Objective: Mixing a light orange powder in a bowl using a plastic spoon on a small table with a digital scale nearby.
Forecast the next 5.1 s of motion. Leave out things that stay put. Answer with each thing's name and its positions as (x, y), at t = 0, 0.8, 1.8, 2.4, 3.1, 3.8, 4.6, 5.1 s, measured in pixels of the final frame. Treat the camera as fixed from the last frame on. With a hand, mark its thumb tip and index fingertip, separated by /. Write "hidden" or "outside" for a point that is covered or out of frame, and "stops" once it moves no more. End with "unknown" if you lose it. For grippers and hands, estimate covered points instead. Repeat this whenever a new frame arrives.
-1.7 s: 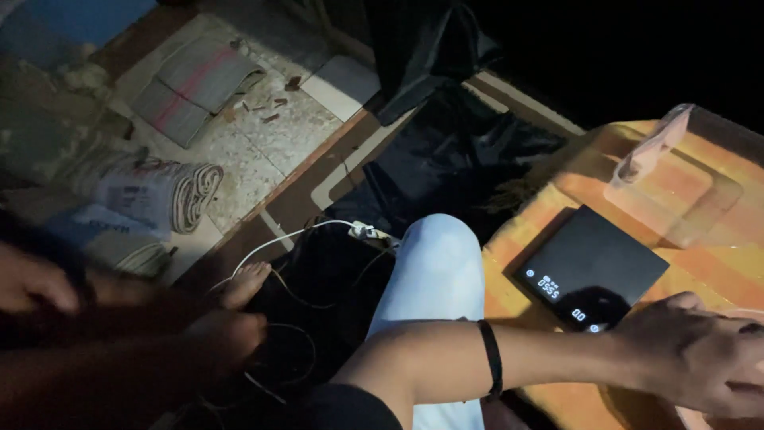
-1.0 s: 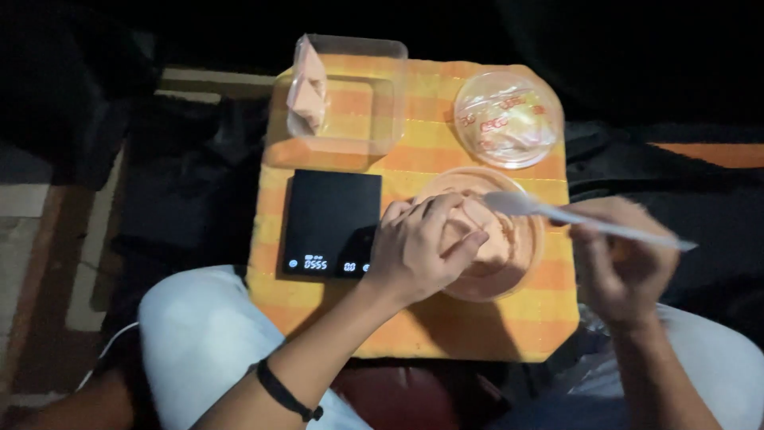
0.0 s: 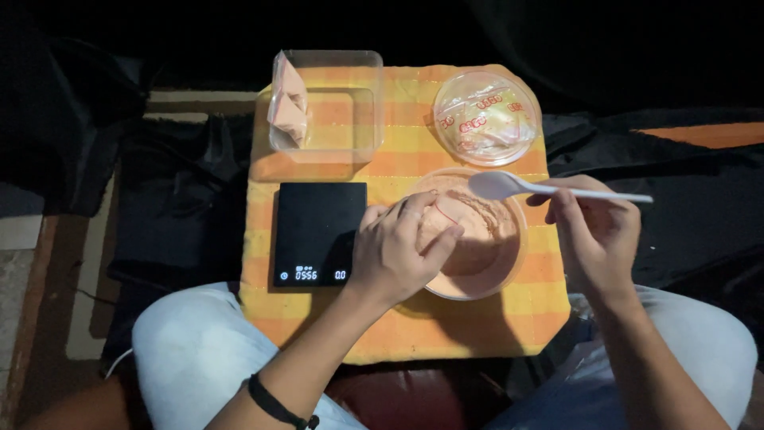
white plastic spoon: (557, 191) (512, 208) (555, 199) (510, 205) (531, 197) (546, 188) (516, 201) (555, 195)
right hand: (544, 188)/(530, 201) (512, 207)/(500, 204) (551, 193)/(530, 205) (505, 200)/(492, 210) (528, 196)/(516, 201) (546, 184)/(525, 199) (513, 197)/(501, 207) (540, 197)/(527, 196)

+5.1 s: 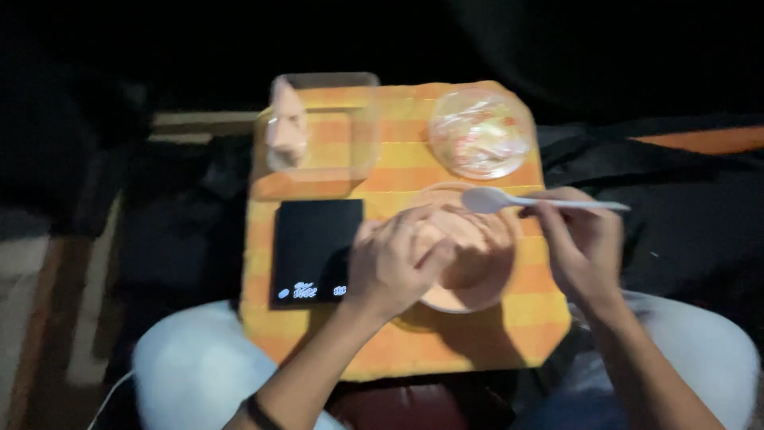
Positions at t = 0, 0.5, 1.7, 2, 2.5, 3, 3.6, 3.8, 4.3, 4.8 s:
white plastic spoon: (543, 203) (505, 218) (525, 206) (494, 215) (526, 213) (484, 221) (486, 237) (478, 241) (490, 243) hidden
small clear zip bag with red seal: (425, 228) (427, 227) (425, 232) (424, 229) (429, 235) (423, 232) (425, 229) (424, 233) (418, 272) (399, 297)
left hand: (451, 244)/(429, 212) (443, 237)/(423, 211) (446, 239)/(425, 210) (446, 236)/(422, 209) (453, 241)/(427, 215) (447, 238)/(423, 210) (447, 237)/(423, 209) (447, 238)/(422, 207) (444, 278)/(412, 238) (420, 307)/(400, 274)
right hand: (529, 205)/(516, 205) (500, 221)/(489, 223) (521, 205)/(509, 215) (490, 213)/(484, 224) (523, 206)/(514, 213) (485, 222)/(473, 221) (477, 242)/(468, 237) (469, 248)/(469, 246) (494, 268)/(500, 220) (463, 242)/(465, 244)

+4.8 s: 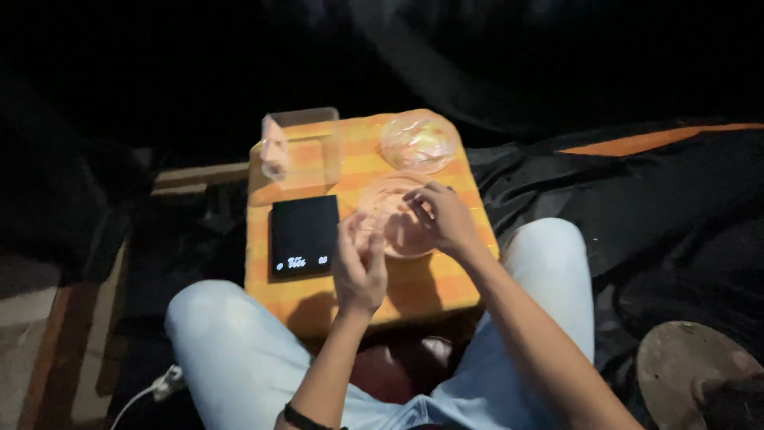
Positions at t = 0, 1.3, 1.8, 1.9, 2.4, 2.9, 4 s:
white plastic spoon: hidden (446, 170) (448, 167) (439, 178) (430, 178) (436, 176) (419, 186)
small clear zip bag with red seal: (364, 232) (378, 203) (382, 208) (379, 208) (373, 205) (379, 210) (368, 202)
left hand: (378, 235)/(364, 218) (393, 206)/(376, 192) (397, 212)/(380, 196) (395, 212)/(376, 195) (391, 209)/(370, 195) (396, 213)/(377, 198) (385, 204)/(363, 186)
right hand: (410, 205)/(413, 208) (457, 158)/(442, 164) (457, 162)/(445, 163) (446, 169)/(437, 170) (431, 171)/(427, 178) (448, 168)/(436, 168) (421, 185)/(417, 189)

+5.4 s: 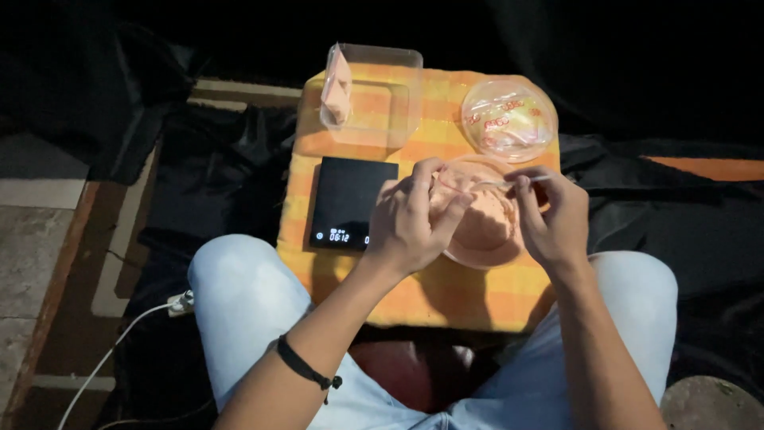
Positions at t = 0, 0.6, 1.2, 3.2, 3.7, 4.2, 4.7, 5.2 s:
white plastic spoon: (501, 183) (534, 189) (540, 187) (508, 207) (508, 207) (508, 207) (510, 204) (535, 182)
right hand: (524, 177)/(508, 178) (543, 176)/(528, 186) (550, 175)/(537, 190) unknown

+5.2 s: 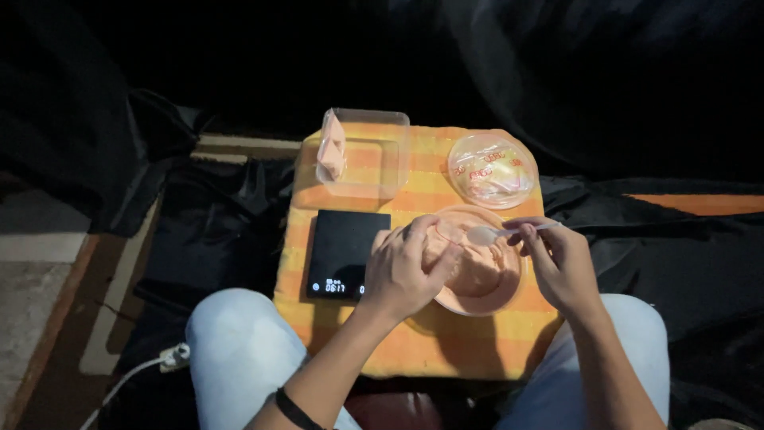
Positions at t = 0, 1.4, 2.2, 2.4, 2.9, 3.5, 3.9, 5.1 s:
white plastic spoon: (513, 231) (501, 230) (546, 233) (536, 233) (530, 229) (539, 230) (496, 238) (506, 238)
small clear zip bag with red seal: (439, 240) (443, 247) (451, 252) (453, 249) (447, 247) (450, 250) (442, 245) (447, 251)
left hand: (460, 250)/(438, 221) (461, 254)/(442, 231) (468, 261)/(456, 229) (469, 260)/(454, 233) (461, 255)/(446, 233) (464, 260)/(451, 232) (463, 250)/(442, 225) (470, 259)/(449, 233)
right hand: (523, 224)/(506, 232) (520, 221)/(499, 228) (574, 232)/(544, 226) (553, 224)/(528, 227) (551, 218)/(524, 222) (560, 219)/(531, 222) (505, 230)/(487, 233) (516, 233)/(495, 233)

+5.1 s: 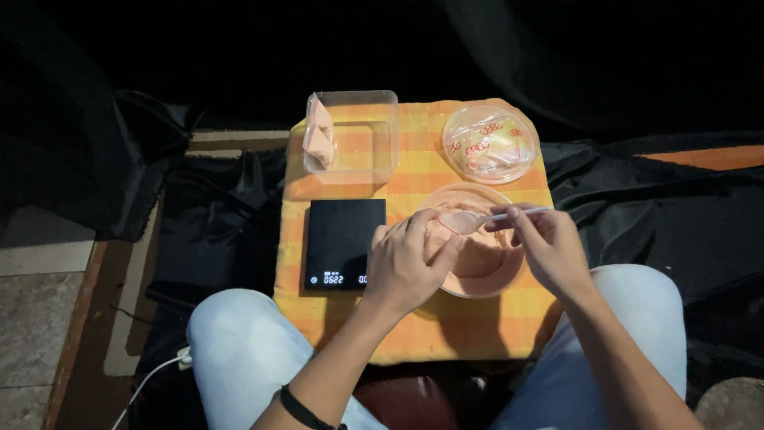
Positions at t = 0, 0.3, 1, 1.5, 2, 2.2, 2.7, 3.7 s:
white plastic spoon: (497, 216) (539, 203) (515, 218) (524, 210) (516, 216) (533, 205) (523, 213) (499, 223)
right hand: (509, 209)/(488, 211) (557, 197)/(527, 194) (525, 205)/(505, 212) (541, 201)/(514, 199) (525, 207)/(503, 211) (550, 195)/(525, 197) (532, 211)/(515, 206) (504, 226)/(508, 238)

